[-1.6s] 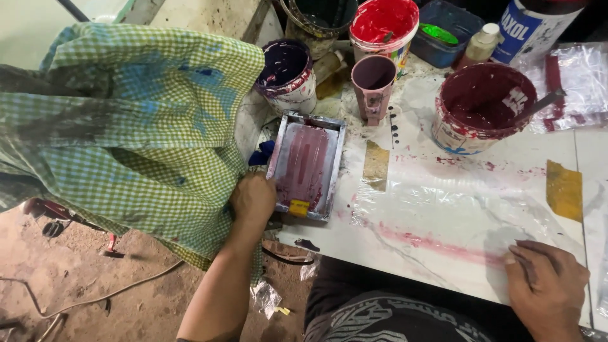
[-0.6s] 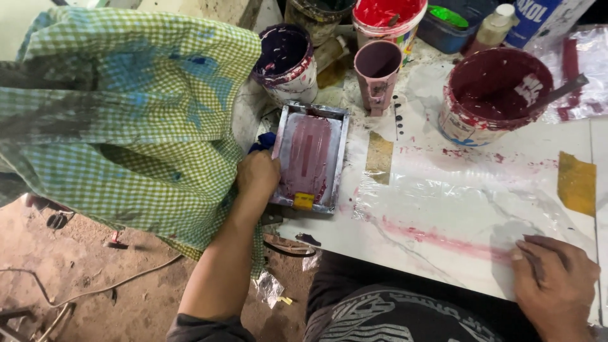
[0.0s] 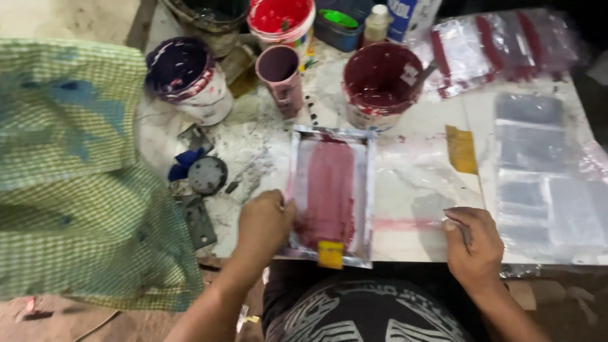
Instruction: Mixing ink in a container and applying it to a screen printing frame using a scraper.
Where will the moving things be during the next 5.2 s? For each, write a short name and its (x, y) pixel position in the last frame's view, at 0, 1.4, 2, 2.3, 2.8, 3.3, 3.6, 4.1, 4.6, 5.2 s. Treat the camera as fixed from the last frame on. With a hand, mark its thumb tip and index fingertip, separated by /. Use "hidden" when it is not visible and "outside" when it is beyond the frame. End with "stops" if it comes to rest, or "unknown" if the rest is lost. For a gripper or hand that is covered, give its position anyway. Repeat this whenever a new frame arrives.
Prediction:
metal screen printing frame with maroon ink: (330, 196) (301, 193) (290, 193) (297, 196) (279, 192) (230, 174) stops
left hand: (292, 203)/(280, 211) (266, 211)/(263, 225) (257, 209)/(250, 224) (264, 211)/(257, 227) (244, 208)/(239, 219) (191, 186)/(184, 194) (194, 190)/(190, 198) (228, 164)/(239, 173) (294, 179)/(300, 169) (383, 230)/(374, 196)
right hand: (451, 222)/(449, 213) (453, 171)/(456, 167) (456, 171)/(455, 174) (459, 171)/(455, 174) (455, 169)/(456, 169) (454, 169)/(456, 172) (454, 168)/(456, 172) (456, 166)/(457, 171) (460, 166)/(457, 170) (455, 204)/(456, 185)

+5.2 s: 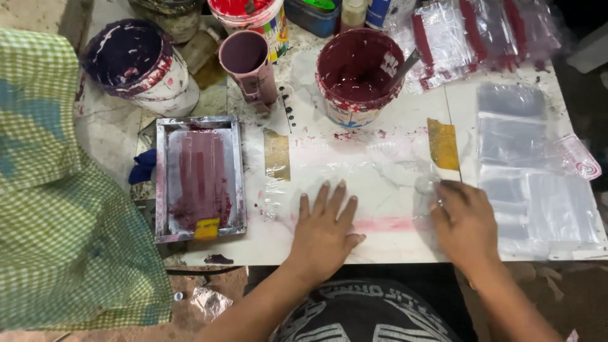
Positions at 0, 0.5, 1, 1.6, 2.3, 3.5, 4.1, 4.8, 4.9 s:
metal screen printing frame with maroon ink: (199, 178) (199, 178) (199, 178) (199, 178) (199, 178) (204, 175) (208, 173) (337, 211) (363, 209)
left hand: (363, 234)/(354, 198) (353, 236)/(339, 196) (325, 229)/(302, 195) (328, 231)/(305, 196) (327, 230)/(304, 195) (166, 187)/(155, 193) (174, 192)/(167, 195) (292, 227)/(283, 232) (320, 221)/(311, 226)
right hand: (437, 204)/(438, 184) (422, 225)/(432, 203) (421, 229)/(431, 208) (421, 228)/(433, 208) (424, 227)/(435, 209) (347, 229)/(352, 207) (238, 191)/(255, 194) (380, 236)/(390, 242) (408, 234)/(411, 240)

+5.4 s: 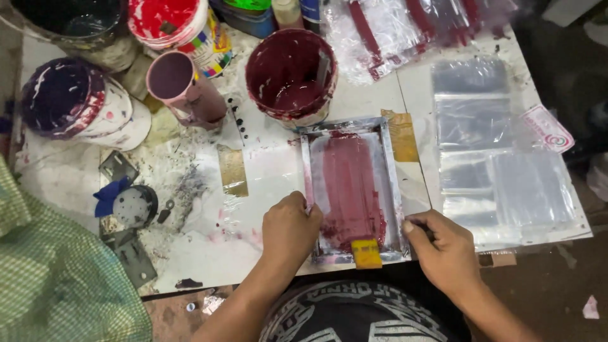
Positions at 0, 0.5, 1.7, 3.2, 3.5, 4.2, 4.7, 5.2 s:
right hand: (408, 226)/(404, 225) (405, 229)/(401, 220) (402, 118)/(401, 105) (417, 235)/(413, 226) (410, 249)/(409, 240) stops

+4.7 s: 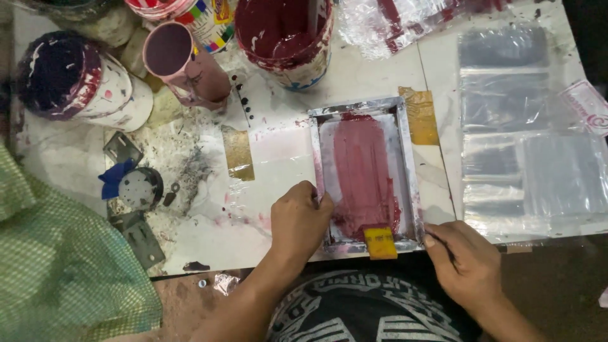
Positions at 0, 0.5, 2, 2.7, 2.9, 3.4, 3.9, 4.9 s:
right hand: (428, 239)/(427, 225) (427, 238)/(426, 227) (438, 221)/(436, 205) (433, 226)/(418, 204) (432, 225)/(417, 202) (434, 224)/(421, 202) (436, 236)/(430, 225) (427, 241)/(422, 226)

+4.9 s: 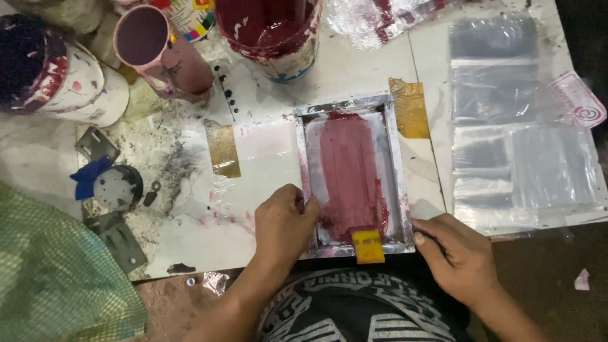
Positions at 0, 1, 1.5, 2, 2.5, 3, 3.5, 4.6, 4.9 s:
left hand: (310, 200)/(297, 213) (306, 201)/(295, 212) (307, 201)/(297, 213) (308, 201)/(298, 213) (309, 201)/(296, 215) (314, 199)/(301, 209) (313, 200)/(302, 207) (318, 199)/(306, 203) (281, 193)/(267, 179)
right hand: (418, 237)/(413, 222) (411, 244)/(410, 221) (416, 240)/(412, 221) (415, 238)/(412, 220) (415, 237)/(414, 220) (409, 236)/(412, 206) stops

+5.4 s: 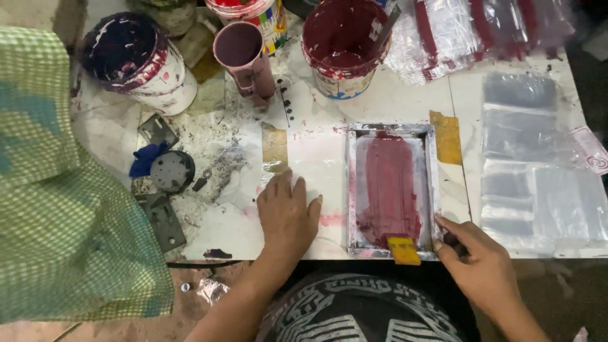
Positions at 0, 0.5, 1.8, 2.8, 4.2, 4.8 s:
ink-stained stirring stick: (385, 31) (385, 31) (385, 31) (423, 45) (453, 173) (455, 173)
left hand: (317, 199)/(302, 182) (361, 235)/(351, 212) (358, 222)/(355, 208) (357, 223)/(357, 208) (358, 224)/(355, 203) (360, 224)/(356, 203)
right hand: (440, 247)/(439, 216) (438, 245)/(437, 216) (392, 74)/(423, 17) (469, 50)/(472, 46) (498, 181)/(494, 178) (500, 182)/(496, 179)

